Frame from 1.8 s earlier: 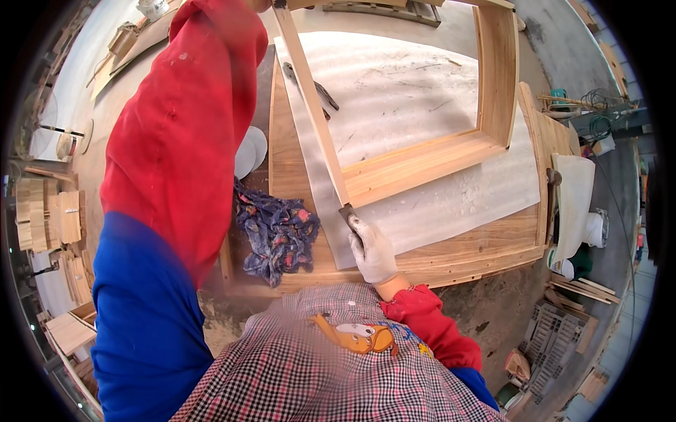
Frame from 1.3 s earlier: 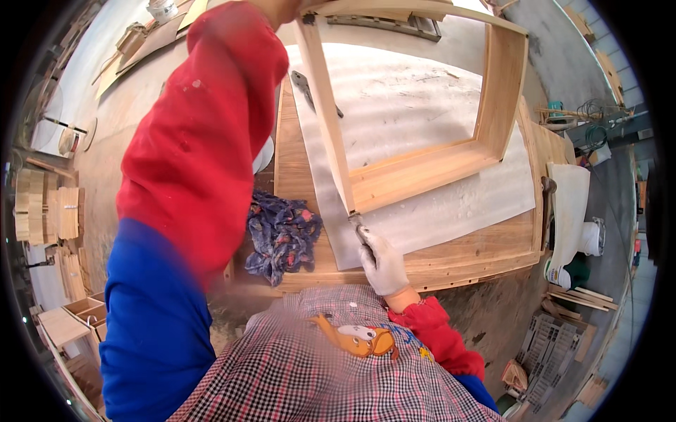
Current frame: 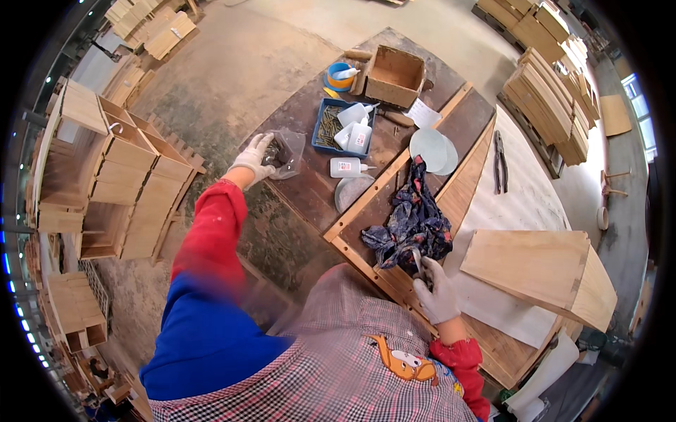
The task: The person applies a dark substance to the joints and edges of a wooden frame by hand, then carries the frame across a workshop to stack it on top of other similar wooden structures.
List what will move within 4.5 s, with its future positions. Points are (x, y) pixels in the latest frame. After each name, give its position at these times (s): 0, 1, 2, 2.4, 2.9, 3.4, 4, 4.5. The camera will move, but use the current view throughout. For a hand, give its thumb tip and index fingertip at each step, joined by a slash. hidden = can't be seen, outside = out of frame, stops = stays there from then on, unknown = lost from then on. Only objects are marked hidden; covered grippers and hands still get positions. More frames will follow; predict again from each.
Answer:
putty knife with wooden handle: (421, 270) (443, 306) (466, 310) (458, 301) (457, 308) (453, 298) (450, 303) (446, 302)
clear plastic bag of dark filler: (278, 154) (454, 271) (446, 268) (441, 269) (438, 266) (429, 264) (419, 266) (412, 268)
left hand: (272, 170)/(270, 137) (442, 271)/(451, 252) (433, 275)/(451, 266) (434, 269)/(445, 263) (427, 262)/(443, 258) (420, 261)/(435, 257) (414, 263)/(427, 259) (412, 268)/(421, 263)
right hand: (419, 281)/(426, 262) (440, 288)/(448, 263) (476, 311)/(460, 294) (467, 309)/(453, 290) (466, 300)/(447, 286) (460, 301)/(446, 282) (456, 298)/(439, 283) (450, 301)/(434, 284)

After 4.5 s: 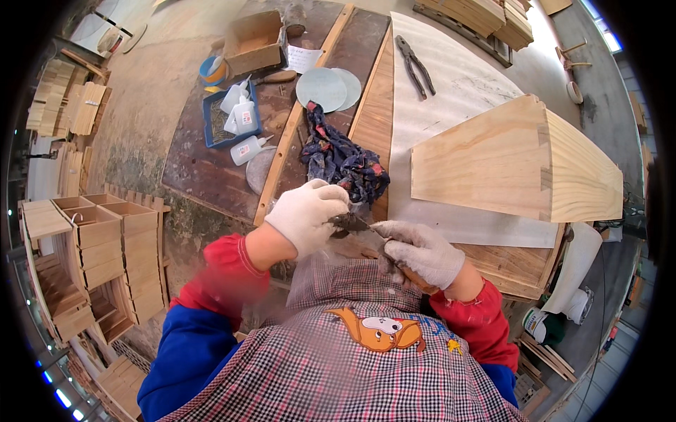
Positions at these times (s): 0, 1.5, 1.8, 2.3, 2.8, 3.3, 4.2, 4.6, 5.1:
light wooden drawer frame: (518, 164) (518, 164) (518, 164) (518, 154) (569, 241) (571, 191) (605, 187) (601, 193) (598, 190)
putty knife with wooden handle: (389, 248) (401, 259) (428, 279) (494, 295) (534, 275) (529, 244) (570, 254) (573, 291) (575, 295)
clear plastic bag of dark filler: (341, 222) (322, 198) (324, 196) (274, 182) stops
left hand: (334, 223)/(343, 215) (311, 198)/(319, 178) (336, 196)/(345, 142) (392, 112)/(415, 104) (510, 275)/(519, 237) (585, 261)/(583, 225) (613, 240)/(611, 216) (618, 258)/(624, 231) (619, 249)/(620, 226)
right hand: (390, 246)/(369, 232) (413, 253)/(389, 237) (440, 278)/(416, 256) (504, 292)/(493, 272) (545, 273)/(534, 240) (541, 217)/(529, 212) (576, 249)/(575, 228) (569, 305)/(578, 286) (570, 311)/(580, 290)

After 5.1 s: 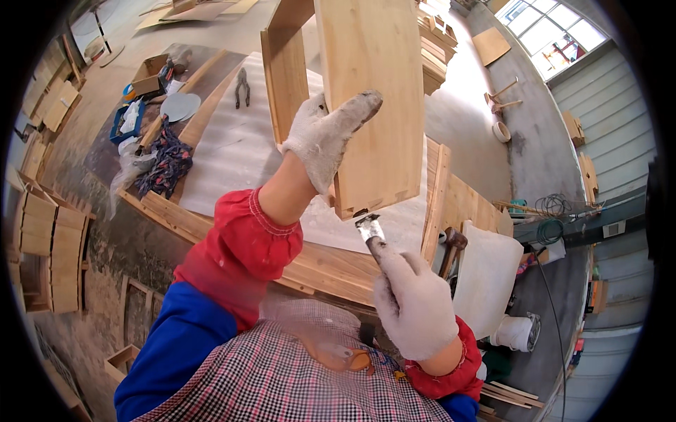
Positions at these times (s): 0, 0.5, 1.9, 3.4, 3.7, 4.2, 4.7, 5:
putty knife with wooden handle: (379, 251) (382, 245) (408, 233) (431, 216) (429, 221) (383, 256) (377, 251) (358, 244)
left hand: (379, 119)/(380, 99) (373, 108)/(376, 95) (381, 147)/(371, 98) (351, 115)/(359, 93) (356, 102)/(359, 87) (370, 106)/(376, 94) (378, 115)/(380, 99) (381, 110)/(380, 99)
right hand: (386, 282)/(383, 240) (389, 271)/(385, 232) (413, 256)/(408, 220) (430, 233)/(431, 207) (433, 240)/(430, 212) (400, 279)/(386, 241) (385, 262)/(375, 225) (369, 277)/(362, 238)

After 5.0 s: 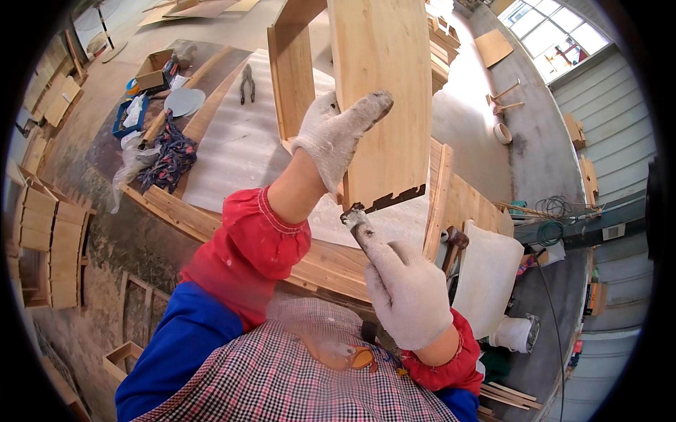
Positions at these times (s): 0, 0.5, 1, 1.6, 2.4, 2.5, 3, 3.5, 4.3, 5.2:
light wooden drawer frame: (356, 95) (354, 91) (354, 94) (355, 95) (360, 100) (360, 102) (355, 100) (382, 134) stops
putty knife with wooden handle: (365, 238) (370, 229) (369, 252) (376, 248) (458, 214) (427, 232) (461, 213) (465, 201) (451, 196) (494, 159)
left hand: (390, 105)/(388, 95) (387, 101)/(387, 96) (385, 97)/(383, 95) (383, 100)/(384, 97) (377, 133)/(373, 102) (375, 152)/(372, 109) (358, 130)/(352, 99) (389, 197)/(389, 174) (389, 235)/(390, 217) (386, 232)/(389, 217)
right hand: (376, 271)/(370, 232) (382, 261)/(378, 217) (374, 277)/(373, 236) (387, 277)/(378, 236) (471, 228)/(456, 205) (445, 250)/(430, 224) (471, 232)/(461, 206) (459, 234)/(468, 186) (444, 236)/(463, 174) (476, 183)/(498, 141)

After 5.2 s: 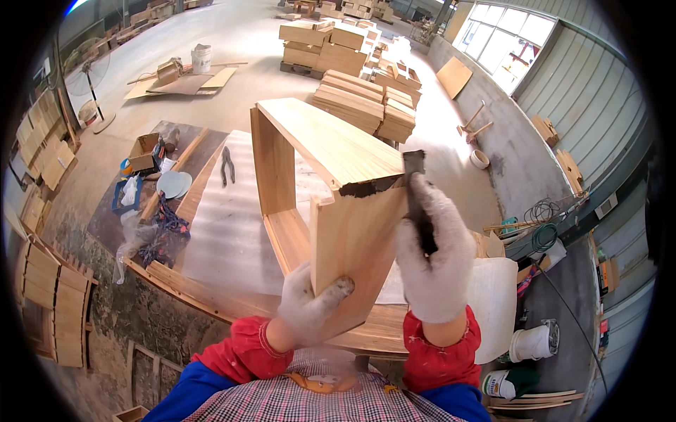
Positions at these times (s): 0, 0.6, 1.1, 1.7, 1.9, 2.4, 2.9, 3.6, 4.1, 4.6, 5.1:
light wooden drawer frame: (327, 206) (329, 206) (327, 208) (325, 209) (325, 207) (325, 208) (324, 208) (328, 209) (326, 212) (323, 218) (228, 237)
putty knife with wooden handle: (419, 203) (378, 217) (468, 191) (436, 209) (375, 223) (463, 196) (454, 201) (463, 195) (391, 218) (438, 213) (433, 248)
left hand: (346, 283)/(350, 270) (346, 286)/(349, 270) (342, 283)/(347, 271) (336, 288)/(339, 273) (338, 289)/(341, 274) (334, 287)/(339, 269) (329, 290)/(334, 272) (332, 288)/(338, 272) (329, 291)/(333, 279) (321, 294)/(325, 274) (154, 301)/(168, 269)
right hand: (408, 227)/(419, 186) (415, 252)/(386, 211) (480, 211)/(463, 183) (447, 229)/(437, 196) (415, 258)/(385, 223) (480, 215)/(465, 188) (465, 225)/(451, 193) (487, 221)/(469, 190) (424, 251)/(396, 221) (463, 237)/(445, 209) (434, 262)/(422, 239)

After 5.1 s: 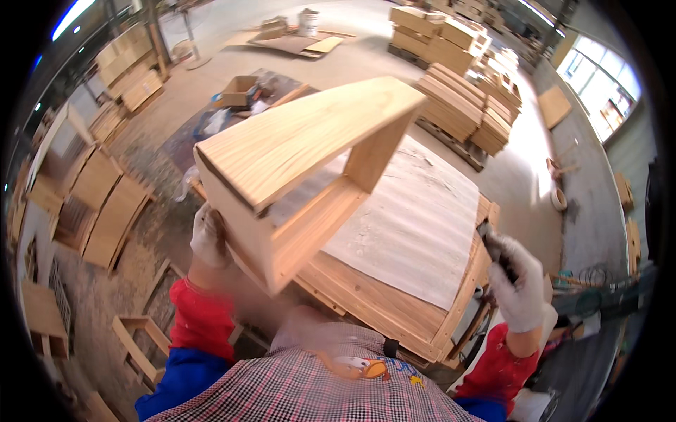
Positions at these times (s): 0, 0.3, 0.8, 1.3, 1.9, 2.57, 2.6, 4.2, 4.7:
light wooden drawer frame: (306, 179) (285, 191) (296, 193) (322, 163) (366, 199) (359, 185) (356, 181) (335, 137) (335, 133)
putty knife with wooden handle: (499, 253) (453, 262) (448, 270) (468, 313) (421, 318) (433, 270) (435, 267) (350, 265) (358, 259)
left hand: (210, 214)/(235, 191) (194, 209)/(213, 202) (329, 251)/(334, 216) (320, 138)/(339, 123) (351, 141)/(367, 139) (372, 287)/(376, 270) (372, 281)/(376, 265) (337, 100)/(340, 95) (334, 102)/(338, 93)
right hand: (495, 269)/(492, 240) (449, 265)/(444, 241) (445, 263)/(448, 238) (477, 297)/(483, 283) (429, 280)/(433, 267) (438, 240)/(432, 234) (441, 236)/(435, 229) (352, 293)/(351, 256) (362, 282)/(359, 250)

